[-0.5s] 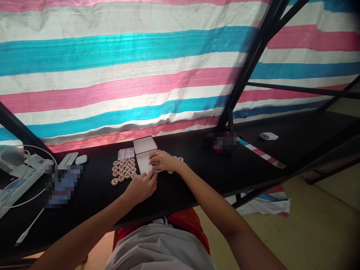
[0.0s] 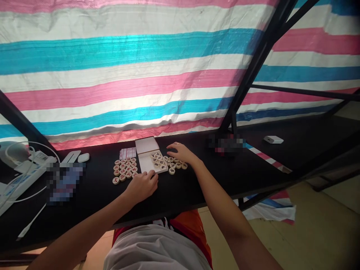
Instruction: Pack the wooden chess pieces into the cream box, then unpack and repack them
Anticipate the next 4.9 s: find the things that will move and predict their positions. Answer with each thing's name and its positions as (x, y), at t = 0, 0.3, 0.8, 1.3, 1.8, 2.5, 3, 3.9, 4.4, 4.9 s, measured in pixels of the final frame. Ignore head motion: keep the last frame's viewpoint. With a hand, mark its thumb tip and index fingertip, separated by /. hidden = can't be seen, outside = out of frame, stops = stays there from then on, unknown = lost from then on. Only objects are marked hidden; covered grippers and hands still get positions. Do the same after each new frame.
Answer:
round wooden chess piece: (170, 159) (169, 158) (167, 157) (167, 156) (157, 165) (157, 167) (159, 169) stops
left hand: (156, 180)/(156, 178) (157, 179)/(155, 178) (159, 183)/(157, 182) (159, 187)/(160, 187) (155, 177)/(153, 177) (154, 178)/(154, 177) (154, 179)/(154, 177) (155, 180)/(156, 176) stops
right hand: (167, 153)/(165, 149) (166, 155)/(165, 155) (165, 158)/(164, 157) (167, 156)/(166, 155) (162, 170)/(157, 170) (158, 170)/(157, 170) (158, 163)/(152, 166) (163, 161)/(155, 163) (164, 159)/(155, 158) (177, 158)/(174, 153)

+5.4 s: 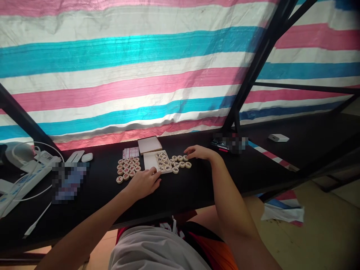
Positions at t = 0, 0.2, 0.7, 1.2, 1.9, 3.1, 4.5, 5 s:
round wooden chess piece: (186, 157) (187, 153) (160, 153) (154, 156) (153, 156) (153, 156) hidden hidden
right hand: (187, 158)/(184, 154) (188, 153)/(184, 152) (162, 154)/(161, 154) (153, 159)/(153, 161) (152, 158)/(151, 159) (182, 160)/(176, 156) unknown

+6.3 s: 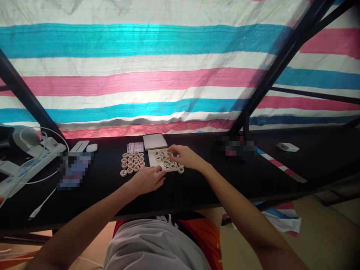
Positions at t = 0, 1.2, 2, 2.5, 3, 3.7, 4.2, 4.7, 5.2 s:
round wooden chess piece: (170, 154) (161, 158) hidden hidden hidden hidden hidden hidden hidden
round wooden chess piece: hidden hidden (187, 156) (165, 167) (163, 167) hidden hidden hidden hidden
round wooden chess piece: (180, 157) (180, 157) (180, 157) (180, 157) (180, 157) (180, 157) (171, 150) (165, 147) hidden
right hand: (172, 158)/(169, 154) (164, 156)/(159, 156) (186, 158)/(185, 157) (167, 168)/(162, 168) (166, 166)/(162, 169) (185, 157)/(178, 153) (172, 153)/(169, 150) (170, 150)/(165, 149) (177, 162)/(174, 157)

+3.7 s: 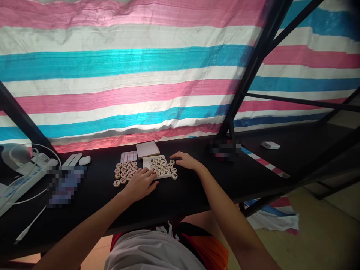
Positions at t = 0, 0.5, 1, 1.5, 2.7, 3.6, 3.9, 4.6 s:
round wooden chess piece: (172, 162) (163, 157) (157, 155) hidden hidden hidden hidden hidden
round wooden chess piece: (170, 167) (170, 167) (170, 167) (169, 165) (176, 159) (172, 158) (167, 159) (155, 169)
left hand: (157, 182)/(158, 178) (157, 184)/(158, 178) (157, 185)/(158, 178) (157, 185)/(159, 179) (155, 180)/(154, 181) (152, 175)/(154, 176) (153, 174)/(155, 173) (155, 177)/(158, 171)
right hand: (177, 162)/(170, 159) (164, 159)/(161, 157) (163, 157)/(158, 156) (169, 168)/(167, 163) (175, 162)/(174, 160) (173, 162)/(174, 160) (168, 163)/(170, 162) (158, 177)/(163, 177)

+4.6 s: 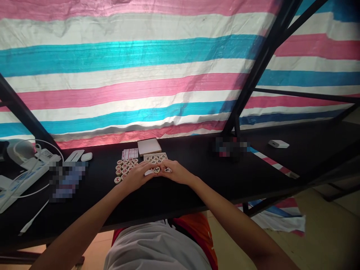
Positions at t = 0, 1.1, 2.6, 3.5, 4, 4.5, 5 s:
round wooden chess piece: (173, 168) (173, 168) (173, 168) (173, 166) (175, 163) (175, 157) (162, 166)
left hand: (156, 174)/(159, 168) (152, 169)/(152, 167) (154, 174)/(154, 174) (154, 174)/(154, 175) (155, 174)/(154, 175) (154, 174)/(154, 174) (157, 176)/(160, 169)
right hand: (159, 174)/(164, 175) (169, 162)/(167, 163) (176, 164)/(175, 161) (175, 165)/(172, 163) (176, 166)/(171, 162) (175, 159)/(173, 156) (163, 173)/(161, 165)

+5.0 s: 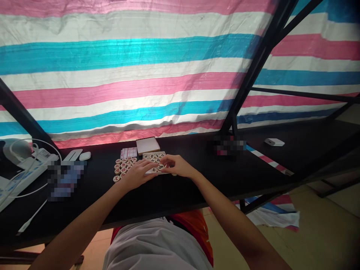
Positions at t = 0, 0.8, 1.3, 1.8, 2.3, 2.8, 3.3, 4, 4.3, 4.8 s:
round wooden chess piece: (174, 173) (174, 173) (173, 171) (173, 162) (172, 162) (172, 161) (171, 155) (155, 167) hidden hidden
left hand: (156, 174)/(159, 167) (146, 167)/(146, 166) (147, 166)/(148, 168) (147, 166)/(148, 167) (148, 168)/(146, 170) (150, 170)/(149, 171) (150, 169)/(151, 168) (155, 174)/(156, 171) (147, 169)/(148, 168) (149, 171)/(149, 173)
right hand: (162, 171)/(160, 164) (167, 159)/(166, 161) (176, 175)/(172, 167) (173, 164)/(172, 162) (173, 163)/(172, 162) (172, 163)/(172, 162) (171, 158)/(172, 158) (158, 171)/(159, 169) (168, 156)/(167, 157) (166, 161)/(165, 163)

